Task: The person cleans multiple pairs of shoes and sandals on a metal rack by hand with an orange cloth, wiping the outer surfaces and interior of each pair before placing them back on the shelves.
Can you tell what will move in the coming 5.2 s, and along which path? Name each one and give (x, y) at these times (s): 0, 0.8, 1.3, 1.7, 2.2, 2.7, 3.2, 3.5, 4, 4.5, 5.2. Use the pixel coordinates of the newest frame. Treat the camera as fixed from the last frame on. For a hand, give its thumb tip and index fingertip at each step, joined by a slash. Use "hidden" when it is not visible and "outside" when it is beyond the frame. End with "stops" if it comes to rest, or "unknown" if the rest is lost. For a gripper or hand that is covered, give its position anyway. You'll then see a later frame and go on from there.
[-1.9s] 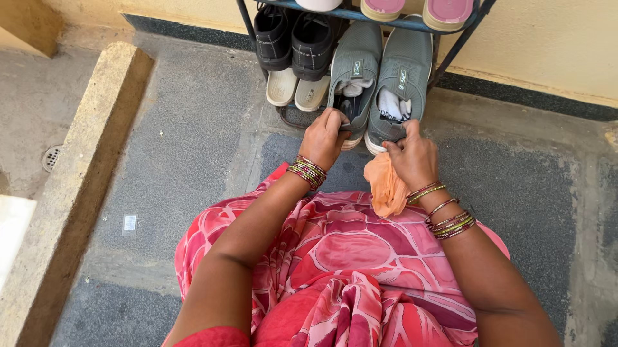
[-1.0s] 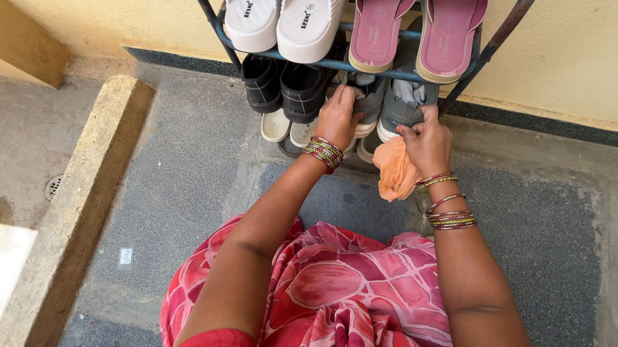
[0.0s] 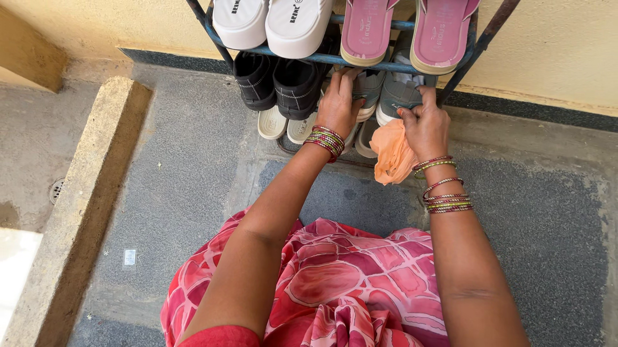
gray-green sneaker: (368, 85) (345, 98) stops
gray-green sneaker: (402, 89) (392, 106) stops
light gray clog: (336, 134) (336, 134) (329, 129) (328, 128) (330, 130) (332, 162) (319, 181) (314, 180) (318, 174) (319, 170) (337, 141)
light gray clog: (366, 140) (366, 140) (366, 138) (366, 138) (373, 136) (375, 161) (370, 178) (361, 180) (356, 175) (357, 172) (371, 150)
orange cloth: (393, 152) (388, 202) (378, 189) (366, 180) (369, 182) (363, 218) (363, 238) (356, 238) (348, 234) (346, 233) (358, 201)
left hand: (360, 101)/(356, 68) (336, 155)/(334, 134) (336, 144)/(315, 152) (334, 142)/(331, 154) (336, 150)/(338, 158) (333, 192)/(333, 194) (318, 211)/(313, 209) (314, 213)/(313, 212) (320, 212)/(319, 213) (323, 210)/(324, 211) (338, 176)/(332, 179)
right hand: (400, 109)/(417, 90) (371, 166)/(374, 159) (380, 143)/(394, 162) (376, 141)/(382, 157) (383, 154)/(380, 164) (373, 193)/(370, 202) (369, 221)/(367, 226) (360, 223)/(360, 229) (357, 222)/(355, 236) (356, 219)/(358, 232) (372, 185)/(371, 194)

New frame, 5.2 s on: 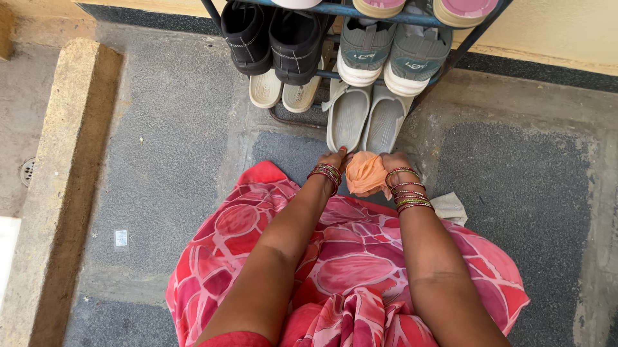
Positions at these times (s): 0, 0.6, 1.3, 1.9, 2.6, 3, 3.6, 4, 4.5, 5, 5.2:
light gray clog: (349, 108) (354, 105) (351, 102) (361, 104) stops
white perforated slide sandal: (266, 89) (266, 89) (266, 89) (266, 89) (266, 89) (273, 92) (279, 101) (275, 108) (261, 99) stops
white perforated slide sandal: (300, 94) (300, 94) (300, 94) (300, 94) (300, 94) (310, 103) (321, 110) (318, 117) (318, 113) stops
orange cloth: (366, 173) (373, 154) (374, 145) (367, 154) (318, 157) (318, 147) (321, 151) (316, 168) (311, 167) (310, 174) (312, 187)
left hand: (343, 148)/(336, 152) (349, 127)/(349, 133) (352, 116)/(350, 127) (369, 139)/(371, 152) (302, 143)/(304, 141) (276, 103)/(273, 113) (287, 125)/(283, 121) (280, 133)/(269, 136) (304, 96)/(295, 86) (298, 93)/(294, 93) (299, 108)/(292, 109)
right hand: (380, 155)/(378, 165) (389, 133)/(387, 143) (391, 117)/(387, 132) (387, 123)/(382, 138) (327, 141)/(326, 143) (324, 114)/(316, 126) (326, 130)/(318, 132) (324, 140)/(319, 147) (316, 141)/(316, 147) (312, 150)/(313, 153) (311, 163)/(314, 164)

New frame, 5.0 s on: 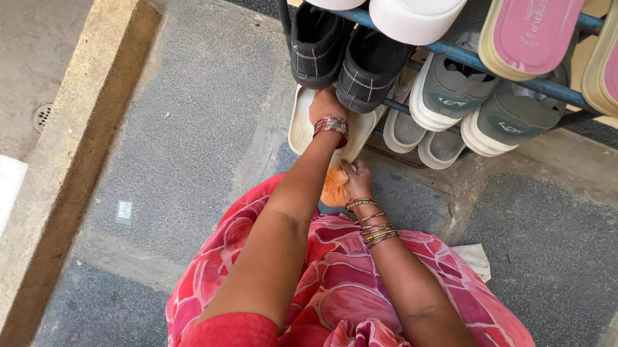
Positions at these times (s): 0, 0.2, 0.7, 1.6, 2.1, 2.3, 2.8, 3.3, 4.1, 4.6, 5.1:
white perforated slide sandal: (304, 111) (305, 116) (297, 193) (303, 194) (314, 168) (316, 148) (321, 111) (323, 115) (328, 121) (323, 122) (330, 124)
white perforated slide sandal: (359, 125) (361, 124) (366, 175) (368, 179) (367, 163) (366, 147) (372, 126) (373, 131) (368, 131) (368, 134) (375, 136)
orange cloth: (334, 186) (332, 200) (346, 234) (348, 242) (346, 230) (347, 214) (357, 191) (358, 191) (347, 197) (345, 195) (356, 188)
left hand: (342, 97)/(337, 95) (340, 113)/(332, 112) (340, 171)/(334, 166) (340, 184)/(334, 178) (342, 172)/(334, 170) (344, 154)/(336, 153) (354, 113)/(344, 111) (359, 122)/(348, 107) (313, 156)/(303, 144) (307, 159)/(298, 149) (312, 157)/(301, 145)
right hand: (342, 161)/(343, 164) (337, 174)/(340, 174) (350, 212)/(354, 209) (352, 222)/(358, 218) (354, 212)/(362, 217) (356, 198)/(362, 205) (368, 167)/(366, 172) (368, 166)/(366, 171) (357, 180)/(366, 176) (366, 177)/(383, 165) (369, 167)/(371, 165)

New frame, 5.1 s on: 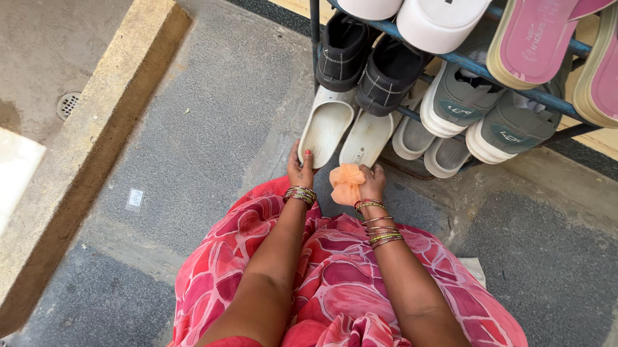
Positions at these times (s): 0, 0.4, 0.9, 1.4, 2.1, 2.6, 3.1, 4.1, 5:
white perforated slide sandal: (327, 120) (330, 110) (328, 109) (337, 102) stops
white perforated slide sandal: (368, 135) (369, 129) (366, 130) (373, 124) (373, 119) (369, 134) (362, 120) stops
orange cloth: (347, 183) (350, 167) (336, 180) (348, 161) (369, 148) (370, 123) (337, 137) (367, 132) (371, 143)
left hand: (308, 150)/(299, 138) (314, 126)/(306, 117) (310, 141)/(306, 138) (331, 123)/(325, 117) (339, 134)/(329, 131) (363, 146)/(364, 138) (330, 138)/(351, 139) (362, 142)/(363, 136) (359, 136)/(371, 140)
right hand: (361, 164)/(363, 163) (368, 148)/(373, 145) (344, 159)/(346, 159) (360, 142)/(361, 142) (396, 130)/(402, 144) (398, 107)/(405, 108) (347, 138)/(342, 126) (380, 121)/(384, 117) (374, 145)/(372, 143)

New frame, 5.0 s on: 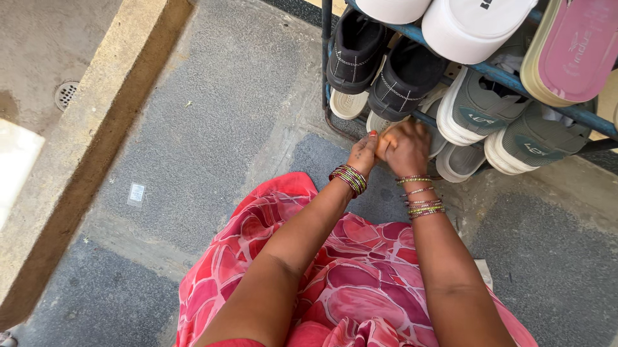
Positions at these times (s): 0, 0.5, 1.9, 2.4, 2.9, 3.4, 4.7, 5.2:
white perforated slide sandal: (378, 121) (374, 121) (391, 124) stops
orange cloth: (386, 141) (386, 125) (376, 140) (385, 130) (368, 131) (345, 158) (373, 122) (365, 117)
left hand: (373, 133)/(384, 136) (375, 130)/(382, 130) (361, 126)/(376, 135) (362, 135)/(351, 124) (372, 135)/(378, 142) (345, 143)/(340, 137) (325, 126)/(306, 108) (329, 122)/(311, 108)
right hand: (389, 143)/(387, 140) (379, 130)/(399, 114) (373, 136)/(382, 136) (405, 124)/(408, 114) (377, 139)/(381, 133) (349, 153)/(356, 150) (373, 128)/(392, 102) (373, 136)/(379, 125)

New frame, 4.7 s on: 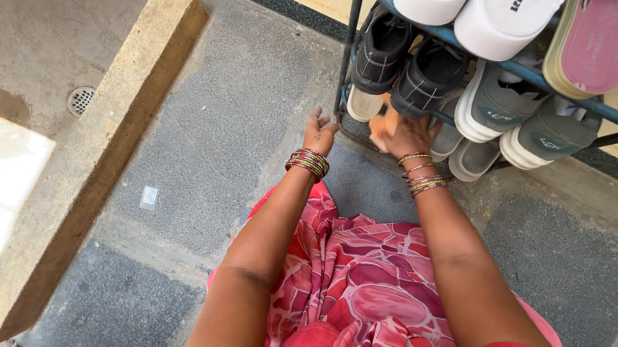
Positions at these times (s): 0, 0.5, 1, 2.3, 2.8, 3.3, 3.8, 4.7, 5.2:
gray-green sneaker: (497, 102) (497, 102) (497, 102) (497, 102) (497, 102) (497, 102) (497, 102) (509, 108) (557, 133)
gray-green sneaker: (550, 130) (550, 130) (550, 130) (550, 130) (550, 130) (550, 130) (550, 130) (555, 127) (567, 145)
orange cloth: (384, 124) (377, 120) (381, 118) (397, 139) (431, 143) (435, 141) (415, 145) (492, 151) (481, 173)
left hand: (337, 126)/(318, 108) (340, 123)/(323, 108) (343, 126)/(332, 115) (339, 134)/(339, 130) (338, 137)/(337, 132) (367, 147)/(368, 142) (401, 133)/(403, 137) (490, 100)/(486, 81) (529, 111)/(515, 108)
right hand: (383, 130)/(404, 105) (383, 138)/(389, 127) (384, 137)/(396, 109) (397, 150)/(420, 129) (429, 152)/(450, 143) (429, 149)/(450, 142) (420, 149)/(427, 140) (507, 152)/(571, 116) (486, 166)/(532, 126)

